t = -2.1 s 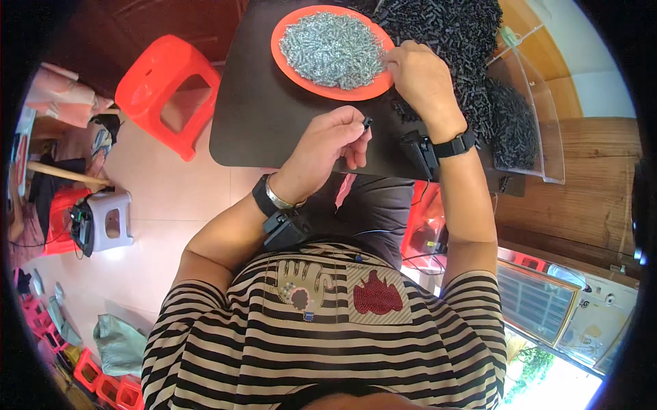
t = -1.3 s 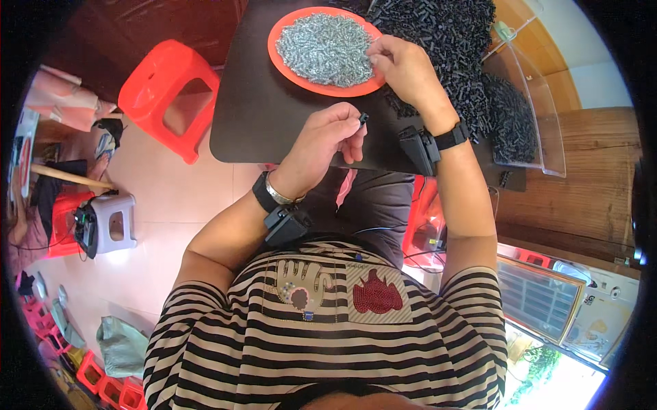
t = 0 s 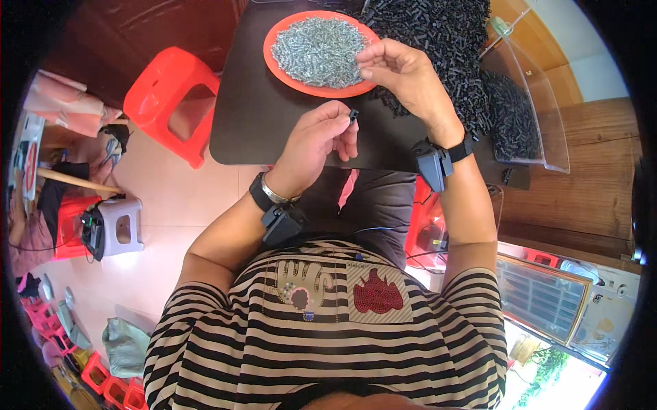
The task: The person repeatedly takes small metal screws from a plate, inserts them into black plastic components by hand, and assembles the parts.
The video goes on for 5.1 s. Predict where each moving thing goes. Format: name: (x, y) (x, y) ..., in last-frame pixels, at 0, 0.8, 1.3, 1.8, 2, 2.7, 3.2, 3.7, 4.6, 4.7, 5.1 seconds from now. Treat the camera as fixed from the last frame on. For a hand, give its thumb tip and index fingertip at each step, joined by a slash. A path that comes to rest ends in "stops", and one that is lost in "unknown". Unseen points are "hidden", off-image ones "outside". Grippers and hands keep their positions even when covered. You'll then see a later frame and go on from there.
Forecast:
small black plastic sleeve: (353, 115) hidden hidden (371, 81) (378, 90) (379, 110) (379, 125) (384, 131) (387, 138) stops
small silver screw: (359, 68) (356, 53) (361, 49) (383, 77) (388, 87) hidden hidden hidden hidden hidden hidden
small black plastic cap: hidden hidden hidden hidden hidden (450, 135) (450, 135) (447, 135) (401, 132) stops
left hand: (347, 117)/(354, 128) (355, 66)/(349, 66) (328, 41)/(329, 48) (364, 79)/(366, 95) (372, 87)/(371, 103) (365, 110)/(381, 112) (373, 123)/(376, 136) (379, 127)/(379, 141) (381, 135)/(382, 148) stops
right hand: (364, 71)/(357, 59) (361, 59)/(352, 48) (365, 54)/(363, 42) (394, 78)/(394, 67) (402, 87)/(402, 78) (384, 127)/(385, 110) (458, 137)/(458, 131) (448, 131)/(448, 124) (403, 131)/(397, 126) (402, 132)/(399, 127) (401, 134)/(403, 129)

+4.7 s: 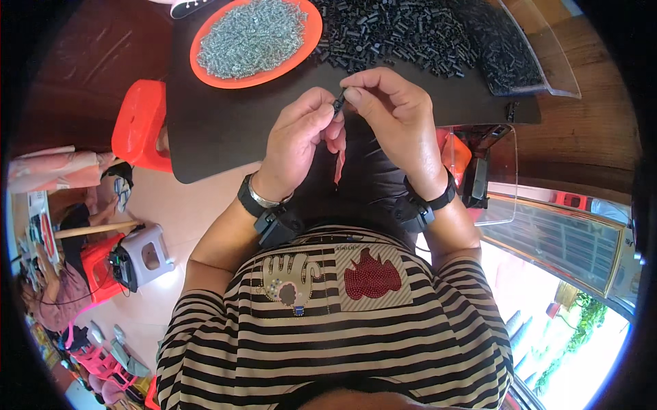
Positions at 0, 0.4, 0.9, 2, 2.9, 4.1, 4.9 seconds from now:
small black plastic sleeve: hidden hidden hidden hidden hidden (362, 61) (311, 98)
left hand: (327, 104)/(337, 116) (326, 103)/(337, 117) (324, 100)/(337, 112) (324, 98)/(334, 110) (329, 103)/(341, 112) (332, 102)/(342, 111) (307, 104)/(315, 114)
right hand: (352, 92)/(349, 88) (350, 95)/(352, 88) (343, 110)/(346, 90) (348, 106)/(353, 82) (404, 61)/(404, 56) (367, 70)/(367, 59) (325, 110)/(328, 96)

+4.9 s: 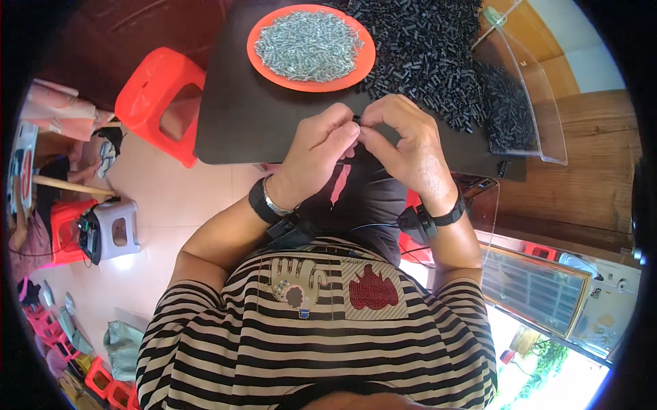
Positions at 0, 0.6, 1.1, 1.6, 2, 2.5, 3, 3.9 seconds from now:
small black plastic sleeve: (356, 120) (314, 107) (316, 108) (317, 108) hidden hidden hidden hidden
small silver screw: hidden hidden hidden (329, 44) (343, 24) (337, 28) (331, 32) (342, 26)
left hand: (352, 124)/(353, 135) (309, 105)/(322, 117) (306, 104)/(318, 117) (308, 104)/(319, 119) (335, 58)/(329, 60) (338, 38)/(337, 38) (331, 37)/(327, 40) (316, 20)/(318, 32)
right hand: (365, 134)/(373, 123) (328, 108)/(324, 97) (320, 63)/(322, 59) (332, 46)/(340, 52) (341, 28)/(347, 50) (339, 24)/(332, 45) (333, 32)/(332, 45) (345, 32)/(341, 29)

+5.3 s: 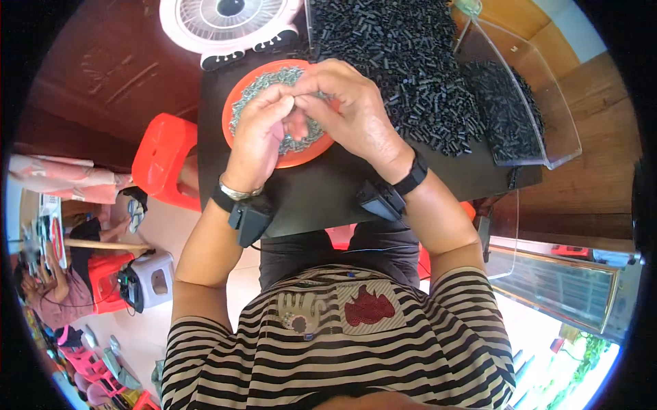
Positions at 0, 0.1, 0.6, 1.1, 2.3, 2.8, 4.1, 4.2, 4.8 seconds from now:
small black plastic sleeve: hidden hidden (302, 101) (300, 95) (326, 112) (330, 116) (341, 133) (340, 133) (336, 126)
small black plastic cap: hidden hidden hidden hidden hidden (372, 124) (346, 128) (345, 129) (337, 121)
left hand: (290, 95)/(300, 100) (285, 93)/(298, 99) (292, 96)/(310, 94) (290, 91)/(304, 106) (322, 110)/(326, 128) (325, 113)/(328, 132) (337, 123)/(336, 143) (336, 123)/(336, 143) (329, 118)/(334, 137)
right hand: (305, 103)/(302, 88) (304, 104)/(302, 91) (308, 110)/(303, 92) (418, 117)/(417, 107) (369, 143)/(369, 139) (375, 125)/(375, 119) (349, 125)/(346, 125) (348, 126)/(345, 126) (345, 119)/(344, 116)

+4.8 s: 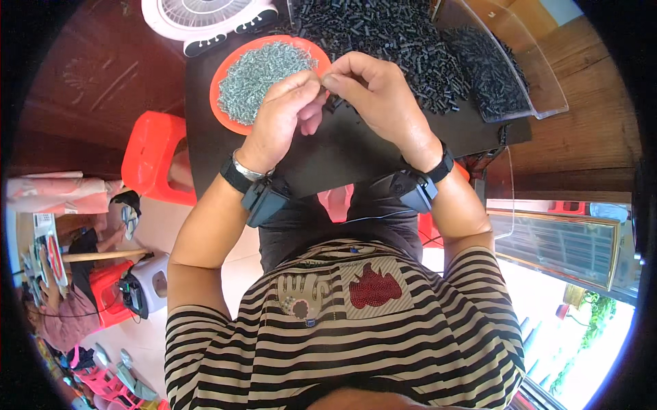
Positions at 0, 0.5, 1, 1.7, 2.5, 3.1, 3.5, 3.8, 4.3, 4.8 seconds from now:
small black plastic sleeve: (322, 88) (317, 84) (316, 87) (306, 76) (308, 82) (310, 84) (481, 36) hidden hidden hidden
small black plastic cap: (322, 84) (324, 80) (320, 84) (309, 71) (309, 73) (315, 79) (481, 30) hidden hidden hidden
left hand: (314, 81)/(321, 100) (308, 80)/(318, 93) (313, 82)/(315, 96) (297, 73)/(308, 83) (297, 72)/(308, 78) (296, 75)/(312, 83) (283, 68)/(299, 80) (284, 68)/(298, 81) (289, 71)/(304, 84) (293, 71)/(306, 85)
right hand: (329, 81)/(328, 80) (329, 71)/(323, 73) (324, 79)/(324, 79) (315, 77)/(313, 66) (308, 94)/(311, 66) (312, 92)/(313, 73) (454, 16)/(468, 1) (468, 57)/(469, 51) (414, 102)/(413, 97) (391, 105)/(393, 96)

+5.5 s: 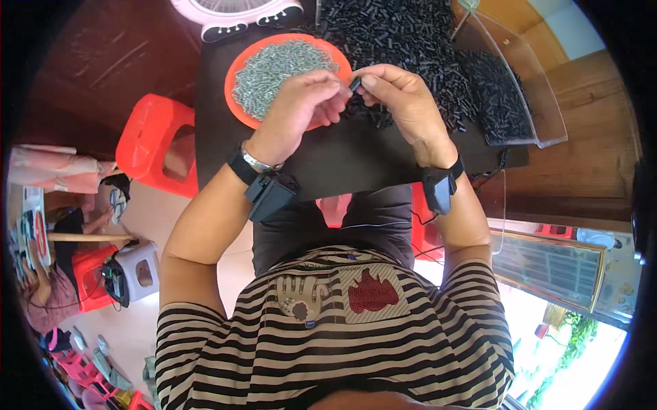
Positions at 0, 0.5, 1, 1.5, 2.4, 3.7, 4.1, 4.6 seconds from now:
small black plastic sleeve: (355, 84) (322, 69) (299, 56) (278, 50) (295, 63) (303, 66) (297, 53) (342, 128)
left hand: (333, 82)/(344, 96) (308, 68)/(321, 78) (286, 57)/(299, 66) (270, 52)/(282, 58) (286, 61)/(294, 68) (295, 63)/(307, 72) (283, 52)/(300, 63) (330, 125)/(344, 136)
right hand: (365, 80)/(352, 79) (326, 76)/(319, 64) (312, 62)/(304, 53) (314, 88)/(310, 80) (320, 66)/(315, 61) (369, 42)/(359, 32) (435, 125)/(435, 117) (417, 133)/(418, 128)

